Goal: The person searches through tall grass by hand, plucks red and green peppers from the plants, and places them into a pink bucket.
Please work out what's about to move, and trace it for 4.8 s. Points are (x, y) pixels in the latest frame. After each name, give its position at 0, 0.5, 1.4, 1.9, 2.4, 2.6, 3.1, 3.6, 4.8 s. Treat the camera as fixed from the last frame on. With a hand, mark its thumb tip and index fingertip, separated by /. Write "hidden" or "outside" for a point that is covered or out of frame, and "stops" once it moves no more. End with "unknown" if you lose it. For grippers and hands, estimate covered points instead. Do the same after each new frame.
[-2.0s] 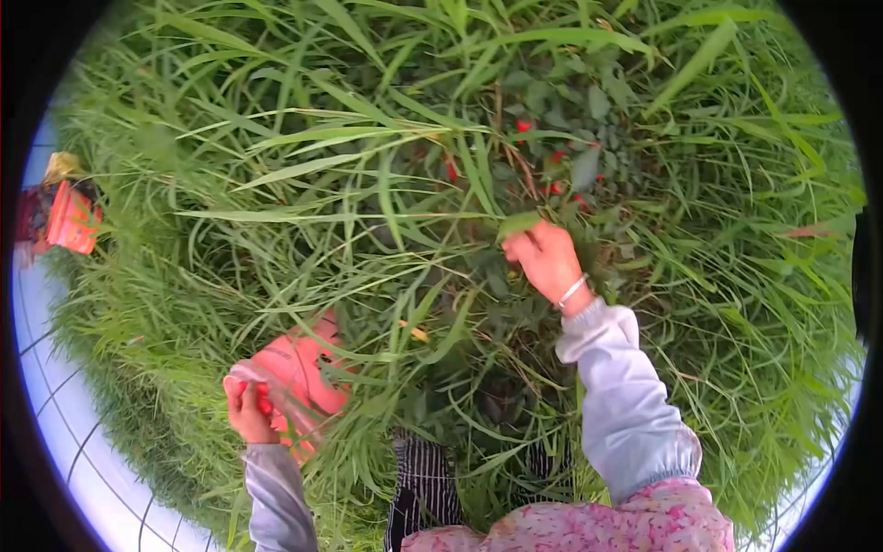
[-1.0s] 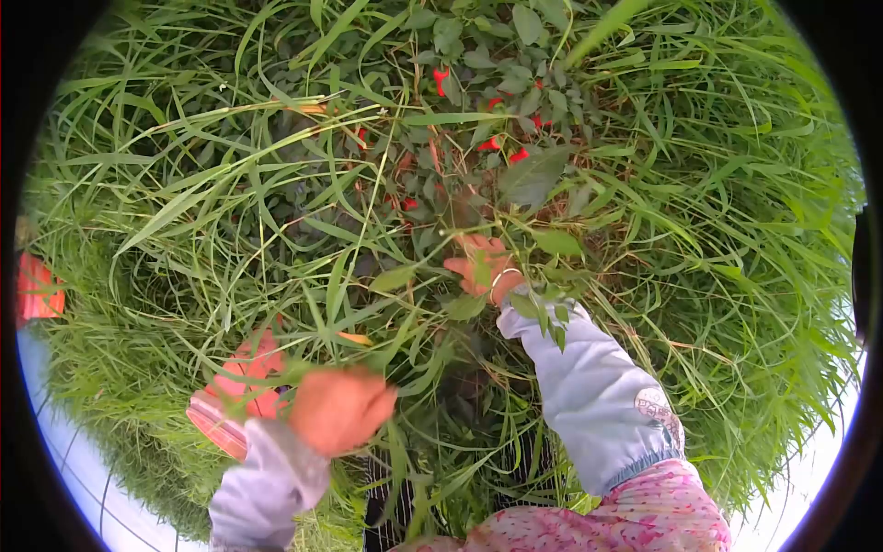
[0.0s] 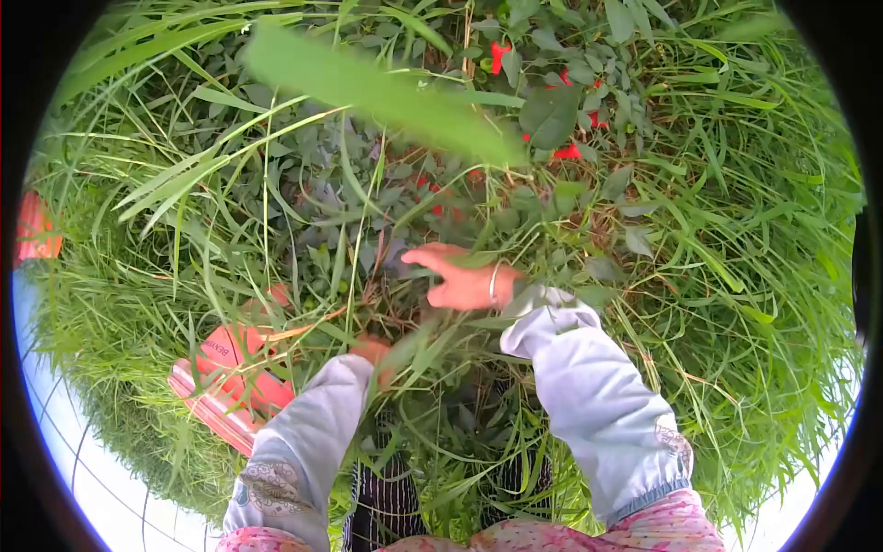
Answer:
small bunch of red peppers: (429, 190) hidden hidden (384, 214) (377, 261) (397, 253) (440, 236) (425, 235) hidden
left hand: (395, 355)/(396, 343) (396, 360)/(398, 346) (416, 191)/(408, 175) (394, 187)/(391, 196) (385, 231)/(388, 237) (402, 208)/(405, 205) (459, 219)/(456, 217) (441, 215)/(426, 228) (434, 299)/(427, 302)
right hand: (432, 288)/(412, 260) (411, 158)/(421, 145) (427, 137)/(418, 130) (454, 216)/(455, 205) (427, 213)/(428, 209) (449, 216)/(445, 211) (472, 210)/(457, 218) (463, 194)/(461, 199) (424, 258)/(421, 247)

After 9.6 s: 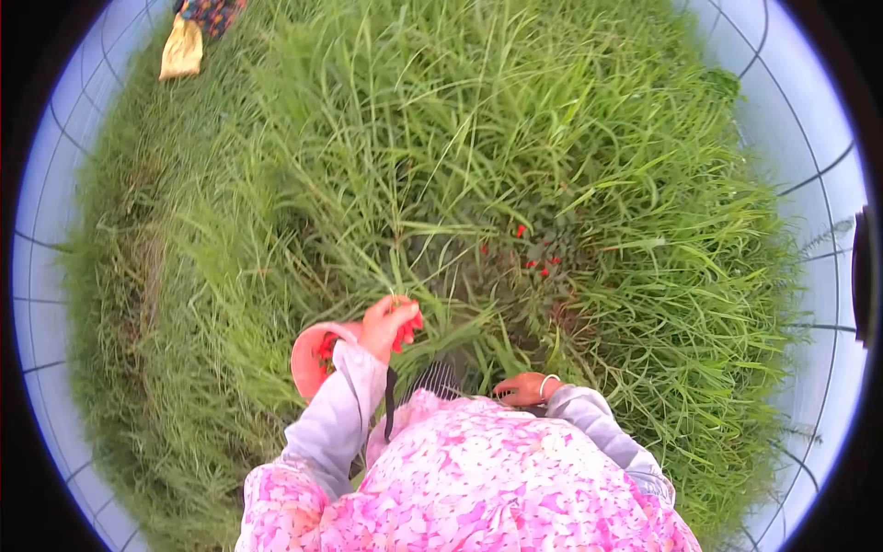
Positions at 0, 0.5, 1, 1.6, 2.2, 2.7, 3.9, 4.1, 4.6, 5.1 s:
left hand: (412, 308)/(411, 310) (318, 355)/(308, 357) (338, 357)/(335, 358) (342, 354)/(342, 359) (373, 342)/(375, 342) (469, 305)/(467, 300) (536, 285)/(532, 281) (532, 274)/(526, 269) (531, 272)/(525, 270) (527, 259)/(528, 265)
right hand: (500, 403)/(496, 388) (522, 419)/(522, 415) (561, 422)/(564, 420) (563, 451)/(562, 452) (569, 437)/(569, 436) (541, 325)/(540, 326) (540, 275)/(540, 275) (545, 265)/(547, 265) (544, 276)/(542, 276) (552, 284)/(546, 285)

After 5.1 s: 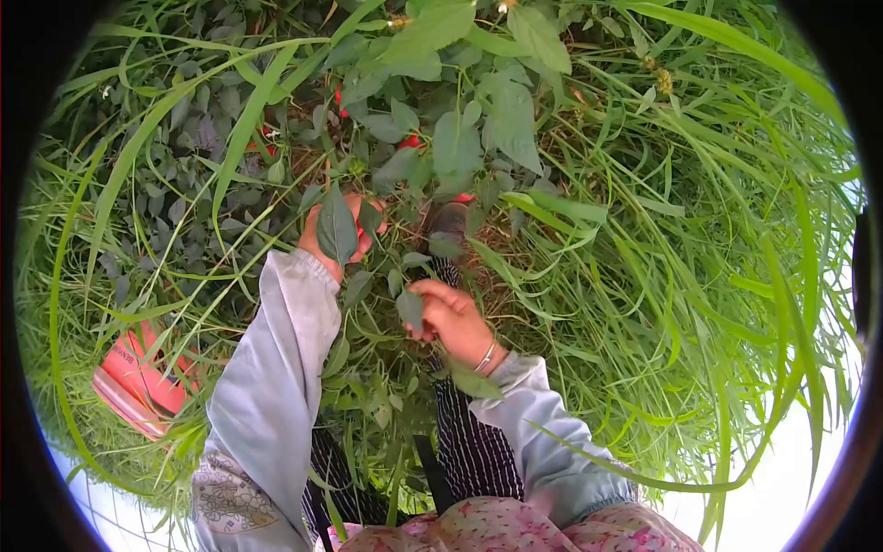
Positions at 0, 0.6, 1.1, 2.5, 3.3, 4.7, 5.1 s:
bunch of red peppers: hidden hidden hidden hidden hidden (394, 297) (444, 264)
left hand: (365, 196)/(372, 205) (387, 235)/(395, 231) (395, 183)/(401, 196) (337, 272)/(323, 255) (289, 276)/(301, 288) (381, 250)/(374, 255) (366, 253)/(364, 258)
right hand: (422, 297)/(406, 292) (461, 193)/(457, 190) (413, 281)/(406, 273) (382, 286)/(373, 266) (352, 314)/(344, 283) (367, 299)/(372, 293) (439, 240)/(438, 222)

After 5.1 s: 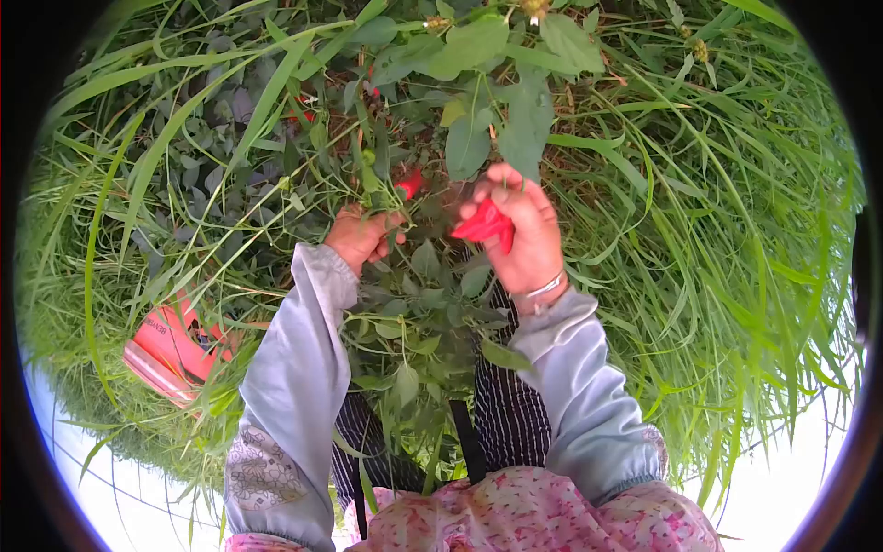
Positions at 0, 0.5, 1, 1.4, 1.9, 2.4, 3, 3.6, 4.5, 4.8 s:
bunch of red peppers: (486, 225) (455, 230) (431, 234) (445, 193) (434, 238) (426, 234) (431, 232) (482, 223) (477, 275) (468, 277)
bunch of green peppers with leaves: (360, 208) (360, 208) (360, 208) (360, 208) (360, 208) hidden hidden (379, 189) hidden hidden
left hand: (406, 214)/(404, 221) (405, 219)/(399, 224) (399, 219)/(393, 224) (389, 220)/(390, 225) (393, 233)/(387, 218) (404, 206)/(411, 178) (335, 174)/(346, 166) (386, 179)/(387, 155) (384, 382)/(379, 372) (485, 422)/(484, 408)
right hand: (481, 198)/(480, 180) (401, 217)/(409, 193) (424, 251)/(428, 243) (422, 200)/(421, 184) (415, 241)/(416, 234) (421, 222)/(411, 232) (425, 221)/(417, 234) (489, 211)/(474, 217) (463, 274)/(463, 268) (455, 270)/(450, 266)

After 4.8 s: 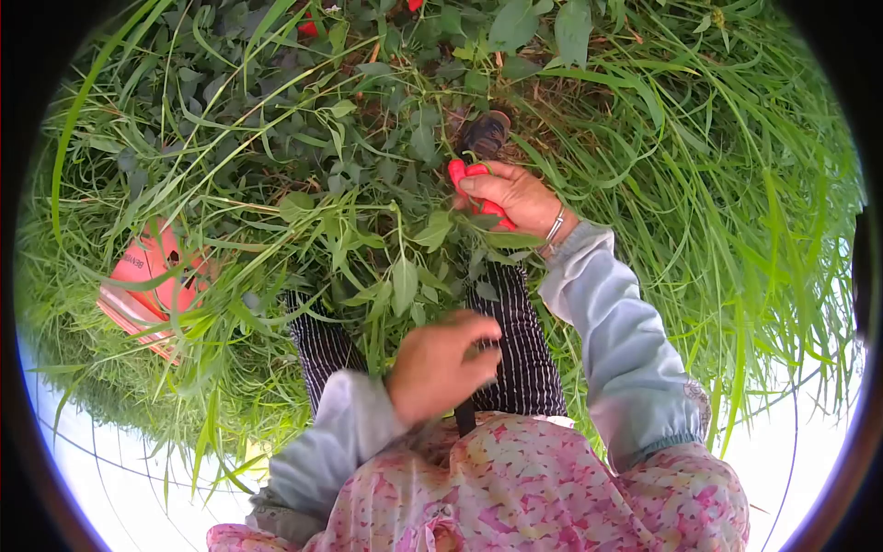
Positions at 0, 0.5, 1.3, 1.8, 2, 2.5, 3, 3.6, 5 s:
bunch of red peppers: (477, 190) (485, 181) (472, 176) (462, 200) (469, 210) (521, 195) (272, 277) (87, 344) hidden
bunch of green peppers with leaves: hidden (443, 261) hidden hidden hidden hidden (268, 344) (142, 385) hidden
left hand: (491, 342)/(489, 327) (430, 221)/(440, 213) (444, 221)/(443, 223) (414, 235)/(401, 222) (418, 246)/(406, 233) (424, 286)/(421, 266) (237, 363)/(241, 344) (119, 401)/(121, 390) (143, 354)/(146, 344)
right hand: (465, 180)/(458, 179) (480, 163)/(465, 170) (476, 182)/(458, 187) (455, 196)/(449, 196) (461, 200)/(453, 199) (505, 179)/(500, 172) (257, 255)/(256, 253) (82, 343)/(87, 338) (133, 355)/(135, 353)

